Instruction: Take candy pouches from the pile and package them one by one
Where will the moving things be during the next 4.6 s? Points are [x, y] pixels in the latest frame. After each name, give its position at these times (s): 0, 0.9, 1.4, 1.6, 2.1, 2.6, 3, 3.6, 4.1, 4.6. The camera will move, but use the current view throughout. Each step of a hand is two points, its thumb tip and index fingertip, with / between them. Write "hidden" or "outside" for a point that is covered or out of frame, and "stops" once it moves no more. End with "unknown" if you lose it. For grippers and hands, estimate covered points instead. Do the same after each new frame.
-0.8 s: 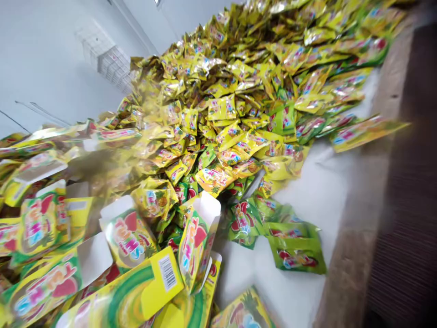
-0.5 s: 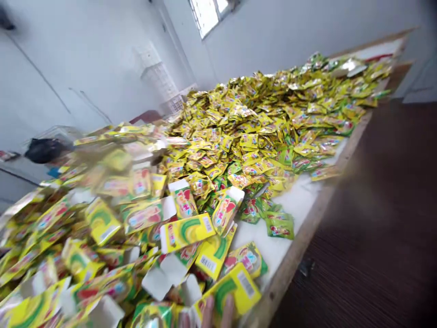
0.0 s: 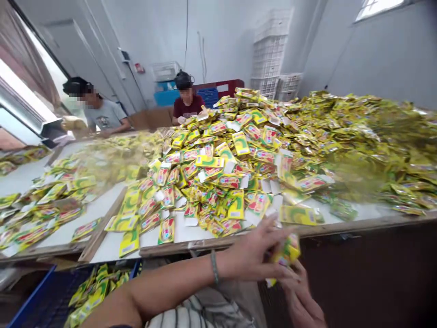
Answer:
yellow candy box: [285, 258] [162, 229] [156, 229] [155, 229] [161, 232] [156, 236] [160, 252] [149, 240] [153, 244] [155, 246]
yellow candy pouch: hidden hidden hidden [179, 194] [172, 212] [169, 222] hidden hidden hidden hidden
green candy pouch: hidden hidden hidden hidden hidden hidden hidden [185, 201] [173, 220] [171, 224]
left hand: [292, 278]/[291, 227] [157, 227]/[163, 223] [154, 225]/[155, 226] [151, 225]/[155, 224] [156, 229]/[161, 226] [155, 230]/[160, 227] [158, 242]/[167, 237] [148, 231]/[154, 223] [152, 235]/[161, 228] [157, 236]/[166, 229]
right hand: [288, 293]/[275, 279] [192, 193]/[188, 190] unknown

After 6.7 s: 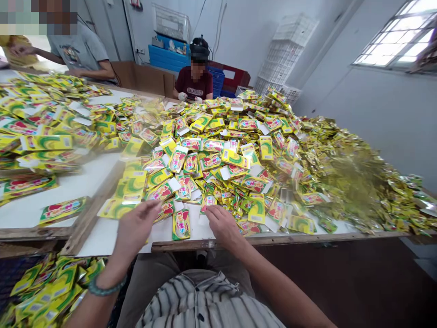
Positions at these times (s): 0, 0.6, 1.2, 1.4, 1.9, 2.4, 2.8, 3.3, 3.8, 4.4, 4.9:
yellow candy box: hidden [181, 221] [187, 242] [184, 246] [184, 256] [190, 255] [190, 242] [186, 248] [186, 249] [184, 251] [176, 257]
green candy pouch: hidden hidden [212, 215] [211, 218] [202, 233] [206, 234] [200, 222] hidden hidden hidden hidden
yellow candy pouch: hidden hidden hidden hidden hidden hidden [231, 202] [201, 226] [199, 229] hidden hidden
left hand: [158, 204]/[156, 199] [181, 219]/[173, 208] [192, 233]/[187, 221] [190, 235]/[186, 223] [192, 242]/[191, 232] [198, 244]/[196, 234] [193, 231]/[189, 219] [193, 238]/[192, 224] [194, 241]/[193, 223] [195, 243]/[193, 226] [180, 249]/[182, 238]
right hand: [210, 219]/[201, 213] [238, 208]/[226, 197] [208, 213]/[209, 218] [208, 212]/[207, 216] [199, 232]/[197, 234] [209, 230]/[204, 215] [225, 204]/[225, 205] [201, 223]/[200, 226] [200, 227]/[198, 216] [200, 231]/[196, 219] [187, 238]/[187, 223]

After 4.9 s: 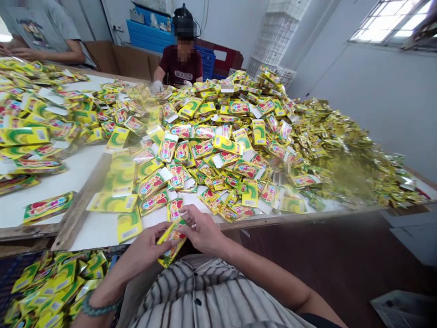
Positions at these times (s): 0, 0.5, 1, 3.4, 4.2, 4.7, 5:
right hand: [183, 225]/[182, 211] [207, 208]/[213, 196] [207, 204]/[211, 198] [213, 200]/[216, 204] [232, 181]/[228, 179] [204, 205]/[203, 199] [201, 207]/[199, 196]

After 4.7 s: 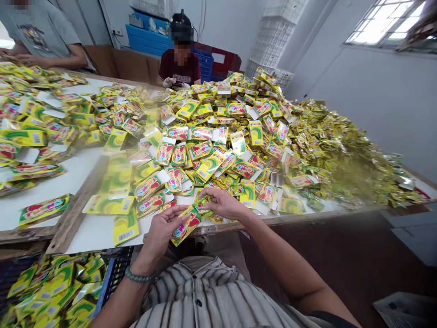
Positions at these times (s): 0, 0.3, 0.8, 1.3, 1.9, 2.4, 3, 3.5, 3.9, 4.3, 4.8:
yellow candy box: [185, 225] [186, 225] [185, 226] [185, 225] [177, 230] hidden hidden hidden hidden hidden hidden
bunch of yellow and green candy pouches: hidden hidden hidden hidden hidden [198, 212] [213, 218] [195, 212] [199, 215] [192, 220] [172, 216]
left hand: [190, 215]/[187, 207] [193, 217]/[190, 207] [192, 218]/[190, 209] [189, 223]/[184, 208] [185, 223]/[180, 211] [157, 191]/[150, 183] [215, 216]/[210, 214] [196, 206]/[190, 206] [193, 208]/[188, 215] [186, 212]/[180, 220] [122, 196]/[92, 197]
right hand: [200, 207]/[199, 200] [197, 209]/[195, 198] [195, 211]/[193, 205] [189, 214]/[194, 199] [187, 221]/[184, 201] [214, 216]/[212, 207] [210, 215]/[210, 203] [222, 196]/[218, 193] [199, 215]/[199, 213] [188, 218]/[187, 215] [174, 217]/[173, 215]

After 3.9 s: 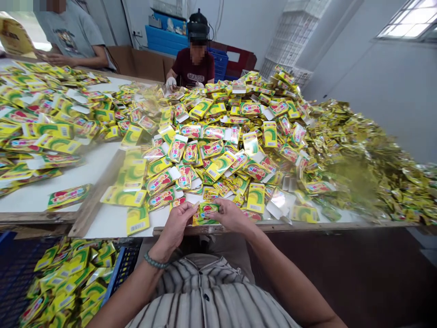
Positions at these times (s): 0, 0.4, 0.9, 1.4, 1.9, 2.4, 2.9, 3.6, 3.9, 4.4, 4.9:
yellow candy box: [124, 196] [124, 196] [125, 192] [116, 177] [152, 164] [171, 196] [182, 219] [181, 225] [180, 228] [178, 227] [140, 202]
bunch of yellow and green candy pouches: [207, 214] [200, 218] [181, 212] [182, 210] [186, 192] [184, 215] [201, 202] [195, 206] [192, 215] hidden hidden
left hand: [202, 206]/[197, 213] [195, 210]/[189, 217] [136, 189]/[109, 188] [124, 180]/[95, 168] [148, 163]/[141, 152] [178, 200]/[180, 192] [188, 217]/[189, 202] [190, 220]/[193, 208] [191, 225]/[194, 213] [187, 221]/[190, 210] unknown
right hand: [208, 214]/[208, 212] [196, 215]/[196, 213] [183, 213]/[182, 212] [186, 207]/[185, 204] [179, 192]/[180, 186] [185, 213]/[182, 207] [200, 197]/[195, 194] [194, 205]/[191, 189] [197, 212]/[188, 200] [185, 215]/[179, 200] [212, 182]/[209, 184]

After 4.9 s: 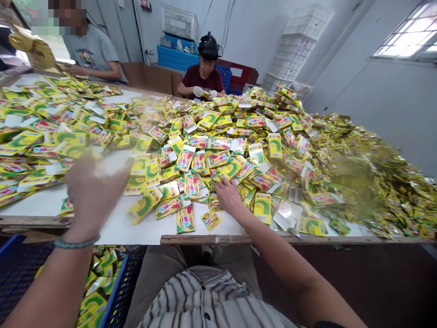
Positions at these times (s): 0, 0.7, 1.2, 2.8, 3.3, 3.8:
yellow candy box: [153, 209] [105, 173] stops
bunch of yellow and green candy pouches: [210, 220] [205, 211] [193, 217] [199, 210] [196, 220] [198, 216]
right hand: [220, 191]/[217, 192] [219, 190]/[217, 190] [217, 190]/[213, 189] [203, 210]/[206, 207] [202, 216]/[201, 215] [197, 217]/[198, 217]

